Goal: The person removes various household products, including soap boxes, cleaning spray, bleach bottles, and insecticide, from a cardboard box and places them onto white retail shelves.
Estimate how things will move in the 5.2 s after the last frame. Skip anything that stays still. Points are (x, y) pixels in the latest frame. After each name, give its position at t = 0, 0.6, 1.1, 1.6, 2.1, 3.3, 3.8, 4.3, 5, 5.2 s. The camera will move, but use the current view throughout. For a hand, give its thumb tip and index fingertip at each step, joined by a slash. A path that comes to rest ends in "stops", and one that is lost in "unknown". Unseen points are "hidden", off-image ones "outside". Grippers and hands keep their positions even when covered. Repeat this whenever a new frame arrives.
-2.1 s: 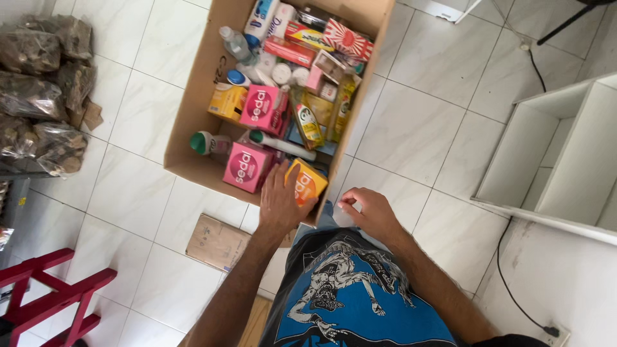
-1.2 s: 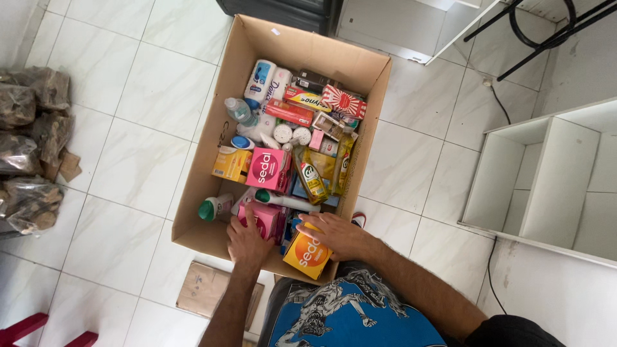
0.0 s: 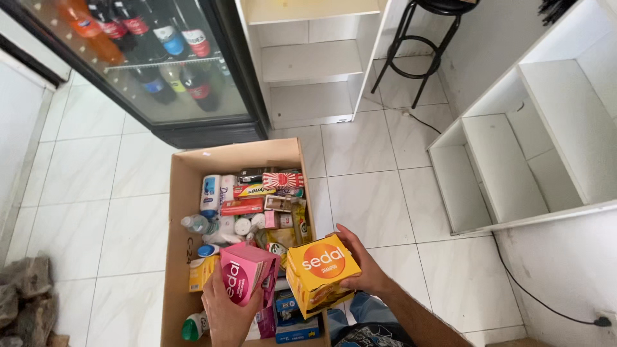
yellow Sedal box: (323, 273) (437, 221) (480, 181) (448, 126) (445, 102) (407, 79) (363, 58) (334, 57) (303, 69) (297, 69)
pink Sedal box: (248, 274) (379, 202) (439, 152) (408, 94) (423, 56) (388, 32) (340, 23) (312, 15) (290, 43) (288, 44)
left hand: (259, 288)/(215, 262) (375, 220)/(335, 186) (431, 180)/(396, 143) (405, 121)/(377, 95) (416, 92)/(396, 65) (395, 64)/(352, 57) (333, 43)/(314, 52) (310, 34)/(295, 41) (285, 48)/(275, 52) (283, 44)/(274, 48)
right hand: (342, 284)/(338, 227) (466, 232)/(448, 184) (506, 195)/(485, 154) (465, 136)/(460, 108) (469, 105)/(450, 88) (426, 77)/(394, 63) (377, 52)/(359, 46) (342, 56)/(331, 49) (307, 70)/(304, 55) (301, 70)/(298, 54)

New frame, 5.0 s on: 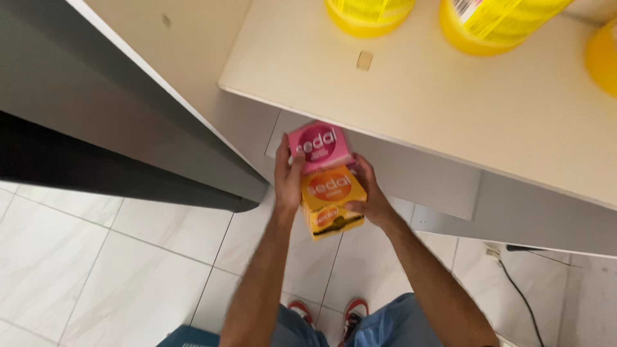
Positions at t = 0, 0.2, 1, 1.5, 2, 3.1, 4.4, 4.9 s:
yellow Sedal box: (332, 199) (325, 173) (306, 141) (299, 129) (299, 115) (289, 120) stops
pink Sedal box: (319, 147) (316, 127) (318, 101) (309, 85) (306, 77) stops
left hand: (303, 149)/(284, 132) (307, 130)/(290, 113) (309, 165)/(283, 130) (287, 149)/(283, 124) (285, 130)/(287, 114) (364, 123)/(335, 93) (383, 312)/(351, 262) unknown
right hand: (339, 212)/(353, 153) (330, 185)/(346, 134) (309, 169)/(337, 127) (302, 157)/(324, 115) (298, 147)/(320, 107) (387, 177)/(386, 154) (359, 342)/(342, 293) outside

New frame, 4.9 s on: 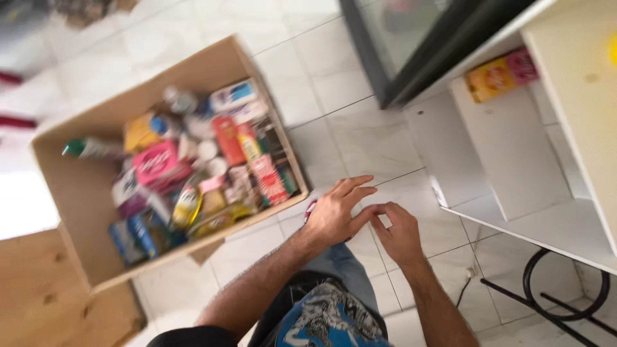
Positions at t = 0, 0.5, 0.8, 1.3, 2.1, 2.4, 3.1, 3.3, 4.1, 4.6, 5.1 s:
pink Sedal Ceramidas box: (160, 165) (160, 165) (160, 165) (156, 165) (143, 169) (142, 178) (212, 193) (220, 202) (253, 208) (354, 273) (453, 286)
yellow Sedal box: (141, 132) (141, 132) (141, 132) (141, 132) (141, 132) (141, 132) (139, 136) (143, 136) (114, 165) (279, 221) (402, 234)
left hand: (375, 208)/(375, 190) (212, 223)/(209, 213) (141, 200)/(129, 185) (158, 192)/(131, 169) (120, 203)/(99, 178) (116, 210)/(101, 171) (141, 153)/(116, 131) (140, 153)/(119, 127) (94, 190)/(75, 155) (243, 234)/(248, 188) (374, 242)/(379, 204)
right hand: (369, 213)/(371, 212) (234, 227)/(226, 218) (172, 211)/(171, 195) (159, 182)/(159, 151) (153, 185)/(152, 153) (141, 200)/(151, 157) (193, 215)/(226, 181) (196, 224)/(233, 190) (231, 233)/(268, 206) (335, 308)/(375, 281) (443, 313)/(481, 303)

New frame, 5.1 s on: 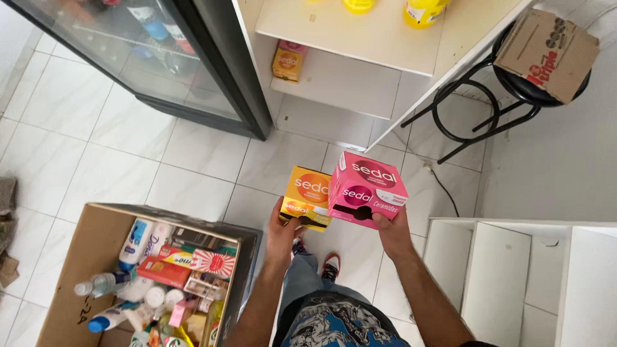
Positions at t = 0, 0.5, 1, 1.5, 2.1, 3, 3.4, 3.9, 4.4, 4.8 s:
pink Sedal Ceramidas box: (367, 191) (354, 137) (341, 105) (340, 82) (343, 96) (317, 84) (318, 76) stops
yellow Sedal box: (308, 198) (311, 124) (312, 101) (314, 87) (316, 59) (308, 56) stops
left hand: (299, 221)/(281, 197) (305, 142)/(290, 131) (310, 115)/(296, 108) (312, 102)/(296, 99) (320, 73)/(312, 68) (306, 97)/(301, 95) (301, 96)/(298, 95) (293, 77)/(285, 73) (302, 101)/(297, 99) (303, 121)/(297, 116)
right hand: (372, 211)/(387, 182) (352, 140)/(370, 124) (337, 105)/(351, 88) (329, 88)/(346, 65) (333, 104)/(351, 79) (309, 91)/(319, 71) (311, 82)/(318, 73) (312, 87)/(321, 74) (315, 96)/(315, 92) (307, 126)/(305, 116)

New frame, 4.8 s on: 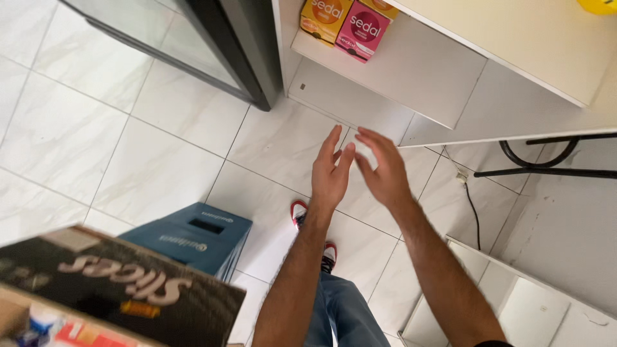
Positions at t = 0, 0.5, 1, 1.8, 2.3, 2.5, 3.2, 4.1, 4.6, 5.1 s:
left hand: (352, 145)/(338, 127) outside outside outside outside outside outside outside outside outside
right hand: (355, 154)/(355, 136) outside/(293, 343) outside outside outside outside outside outside outside outside

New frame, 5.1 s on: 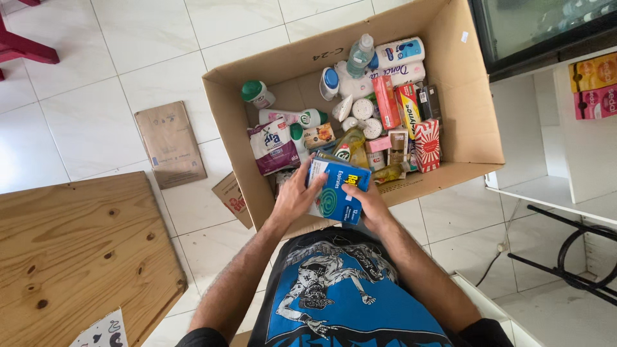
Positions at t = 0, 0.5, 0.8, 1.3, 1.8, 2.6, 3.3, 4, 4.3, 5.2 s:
blue Raid Espirales box: (338, 191) (375, 181) (383, 185) (426, 202) (493, 233) (591, 256) (568, 208) (522, 191) (513, 190) (508, 188)
blue Raid Espirales box: (340, 179) (352, 162) (363, 164) (413, 173) (493, 201) (603, 228) (580, 187) (531, 175) (521, 175) (516, 174)
white Cif bottle with green cap: (300, 144) (300, 144) (300, 144) (315, 165) (422, 167) outside outside outside outside outside
left hand: (330, 178)/(319, 156) (309, 170)/(298, 163) (314, 170)/(297, 165) (310, 171)/(296, 168) (369, 171)/(344, 166) outside/(603, 202) (599, 167)/(602, 154) (597, 147)/(595, 139) (600, 147)/(602, 140) (596, 149)/(605, 143)
right hand: (341, 185)/(348, 172) (384, 173)/(380, 172) (397, 179)/(391, 178) (442, 200)/(433, 193) (521, 243)/(498, 217) (616, 270)/(590, 248) (586, 215)/(568, 202) (534, 197)/(529, 187) (524, 195)/(519, 186) (519, 194)/(514, 187)

